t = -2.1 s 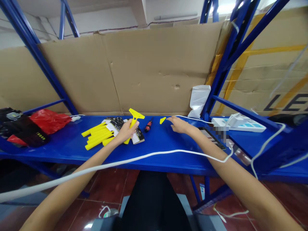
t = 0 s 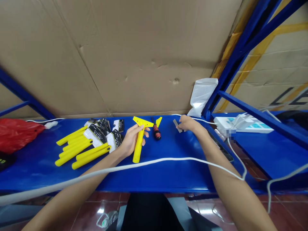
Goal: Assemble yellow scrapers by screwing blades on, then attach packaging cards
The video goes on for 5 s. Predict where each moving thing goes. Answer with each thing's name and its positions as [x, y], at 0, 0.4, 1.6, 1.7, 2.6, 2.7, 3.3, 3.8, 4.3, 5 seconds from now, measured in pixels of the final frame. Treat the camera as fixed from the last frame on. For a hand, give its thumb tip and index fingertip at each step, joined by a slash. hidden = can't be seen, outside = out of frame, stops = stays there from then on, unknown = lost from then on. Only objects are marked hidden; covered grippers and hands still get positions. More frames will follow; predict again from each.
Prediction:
yellow scraper handle: [140, 137] [140, 143] [136, 147] [136, 147] [129, 149] [129, 149] [132, 150] [133, 150] stops
metal scraper blade: [178, 126] [172, 99] [141, 125] [140, 126] [135, 125] [136, 125] [139, 126] [142, 127] [145, 128] [141, 128]
yellow blade clamp plate: [159, 121] [159, 121] [159, 121] [159, 121] [163, 123] [163, 123] [168, 129] [166, 112] [166, 106] [146, 125]
left hand: [146, 125]/[145, 127] [149, 129]/[150, 130] [146, 124]/[147, 129] [146, 124]/[146, 129] [139, 121]/[139, 129] [140, 121]/[139, 129] [144, 123]/[143, 128] [145, 124]/[144, 129] [147, 125]/[147, 130] [148, 126]/[147, 132]
right hand: [177, 127]/[178, 126] [168, 102]/[173, 102] [148, 126]/[145, 126] [147, 126]/[144, 127] [163, 124]/[162, 124] [164, 123]/[163, 123] [167, 132]/[170, 126] [167, 110]/[166, 109] [167, 98]/[163, 106] [145, 126]/[148, 126]

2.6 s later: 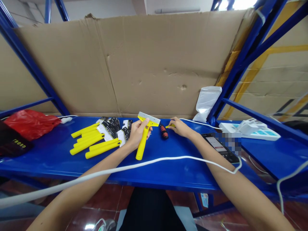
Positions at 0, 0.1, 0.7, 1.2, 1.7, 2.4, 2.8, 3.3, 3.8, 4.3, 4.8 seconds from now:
yellow scraper handle: [144, 136] [145, 136] [145, 138] [146, 139] [146, 141] stops
metal scraper blade: [149, 117] [150, 118] [152, 122] [153, 123] [156, 125] [151, 124] [149, 123] [153, 121] stops
yellow blade clamp plate: [169, 126] [169, 126] [174, 131] [174, 114] [174, 107] [156, 122] [155, 124] stops
left hand: [151, 117]/[149, 125] [152, 117]/[149, 126] [155, 120]/[152, 126] [155, 121]/[153, 127] [157, 123]/[156, 129] [157, 124]/[155, 131] [158, 127]/[155, 128] [160, 125]/[156, 128] stops
right hand: [169, 127]/[168, 127] [170, 126]/[169, 126] [173, 134]/[176, 129] [175, 112]/[173, 112] [176, 100]/[172, 107] [156, 122]/[157, 124] [155, 123]/[154, 124] [156, 125]/[156, 119] [156, 121]/[156, 120] [156, 120]/[153, 118] [155, 122]/[153, 121]

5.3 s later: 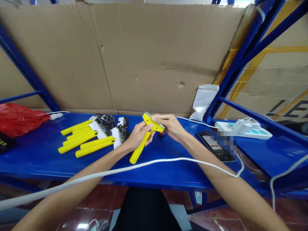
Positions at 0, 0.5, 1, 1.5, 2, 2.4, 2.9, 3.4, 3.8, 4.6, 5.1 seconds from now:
yellow scraper handle: [143, 140] [144, 140] [144, 138] [141, 129] [133, 124] [134, 124] [137, 126] [138, 130] [139, 131] [140, 131] [137, 128]
metal scraper blade: [152, 117] [151, 117] [152, 116] [149, 109] [135, 102] [138, 103] [142, 106] [145, 110] [147, 113] [148, 113] [144, 108]
yellow blade clamp plate: [153, 123] [153, 122] [153, 122] [148, 113] [134, 106] [136, 108] [141, 110] [144, 114] [145, 116] [147, 116] [143, 111]
small silver screw: hidden hidden hidden hidden hidden [146, 128] [149, 126] [154, 114] [151, 119] hidden hidden
left hand: [155, 124]/[153, 129] [154, 124]/[153, 129] [156, 123]/[153, 129] [150, 117]/[146, 122] [138, 108]/[135, 115] [139, 110]/[136, 117] [143, 113]/[140, 118] [146, 116]/[143, 121] [150, 118]/[145, 123] [148, 118]/[145, 122] [144, 113]/[141, 119]
right hand: [151, 119]/[149, 119] [152, 119]/[149, 119] [153, 118]/[152, 119] [158, 109]/[149, 114] [148, 131]/[143, 131] [149, 133]/[147, 134] [150, 127]/[149, 128] [155, 114]/[156, 115] [151, 120]/[151, 120] [156, 115]/[153, 116] [149, 133]/[141, 133]

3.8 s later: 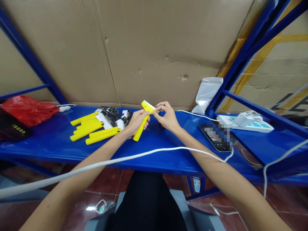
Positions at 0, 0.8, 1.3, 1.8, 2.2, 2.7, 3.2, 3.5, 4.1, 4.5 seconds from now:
yellow scraper handle: [142, 123] [143, 122] [141, 119] [141, 120] [141, 120] [141, 121] [143, 127] [142, 129] stops
metal scraper blade: [150, 105] [151, 106] [147, 100] [149, 101] [149, 102] [149, 103] [155, 112] hidden hidden hidden
yellow blade clamp plate: [148, 108] [150, 109] [146, 103] [148, 104] [148, 105] [147, 106] [153, 114] [152, 114] [154, 118] [156, 119]
left hand: [153, 110]/[148, 115] [151, 110]/[148, 115] [147, 106]/[144, 111] [149, 107]/[145, 111] [149, 107]/[147, 111] [149, 108]/[145, 112] [155, 116]/[152, 119] [157, 118]/[153, 123] [157, 120]/[154, 125] [157, 121]/[155, 126]
right hand: [154, 112]/[154, 113] [158, 108]/[156, 109] [152, 125]/[144, 125] [151, 126]/[150, 126] [152, 128]/[152, 128] [154, 121]/[153, 121] [164, 102]/[162, 102] [153, 114]/[152, 116] [153, 115]/[153, 115] [153, 115]/[154, 110]

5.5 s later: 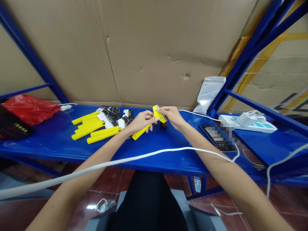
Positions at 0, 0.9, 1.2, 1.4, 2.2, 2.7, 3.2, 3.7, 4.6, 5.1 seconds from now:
yellow scraper handle: [146, 127] [155, 118] [154, 115] [154, 114] [153, 113] [153, 113] [136, 111] [131, 113] [139, 119] [140, 120]
metal scraper blade: [159, 108] [162, 107] [162, 107] [162, 107] [162, 107] [162, 107] [144, 91] [144, 91] [155, 104] [154, 104]
yellow blade clamp plate: [159, 115] [161, 113] [160, 110] [160, 110] [159, 110] [159, 109] [143, 94] [142, 96] [153, 107] [153, 108]
small silver screw: hidden hidden hidden hidden hidden hidden [149, 127] [148, 127] [159, 103] [158, 106]
left hand: [159, 119]/[155, 117] [155, 122]/[163, 118] [153, 120]/[161, 116] [153, 120]/[161, 115] [152, 119]/[160, 114] [151, 119]/[160, 114] [142, 103]/[138, 97] [136, 105]/[138, 94] [147, 113]/[145, 107] [147, 113]/[146, 107]
right hand: [155, 110]/[157, 113] [158, 107]/[161, 111] [159, 106]/[159, 109] [158, 107]/[158, 109] [159, 106]/[157, 107] [159, 105]/[158, 104] [154, 109]/[154, 110] [150, 128]/[148, 130] [160, 102]/[158, 101] [156, 105]/[157, 104]

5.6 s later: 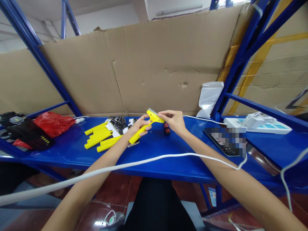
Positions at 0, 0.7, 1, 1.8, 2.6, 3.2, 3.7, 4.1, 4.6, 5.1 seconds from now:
small silver screw: [158, 115] [158, 116] [159, 117] [166, 108] [160, 113] [159, 115] [158, 113] [157, 116] [157, 117] hidden
right hand: [157, 115]/[158, 114] [156, 116]/[157, 118] [156, 116]/[157, 119] [166, 105]/[168, 105] [159, 113]/[160, 113] [158, 115]/[159, 116] [160, 113]/[159, 114] [158, 117]/[158, 118] [157, 117]/[159, 118] [155, 118]/[160, 114]

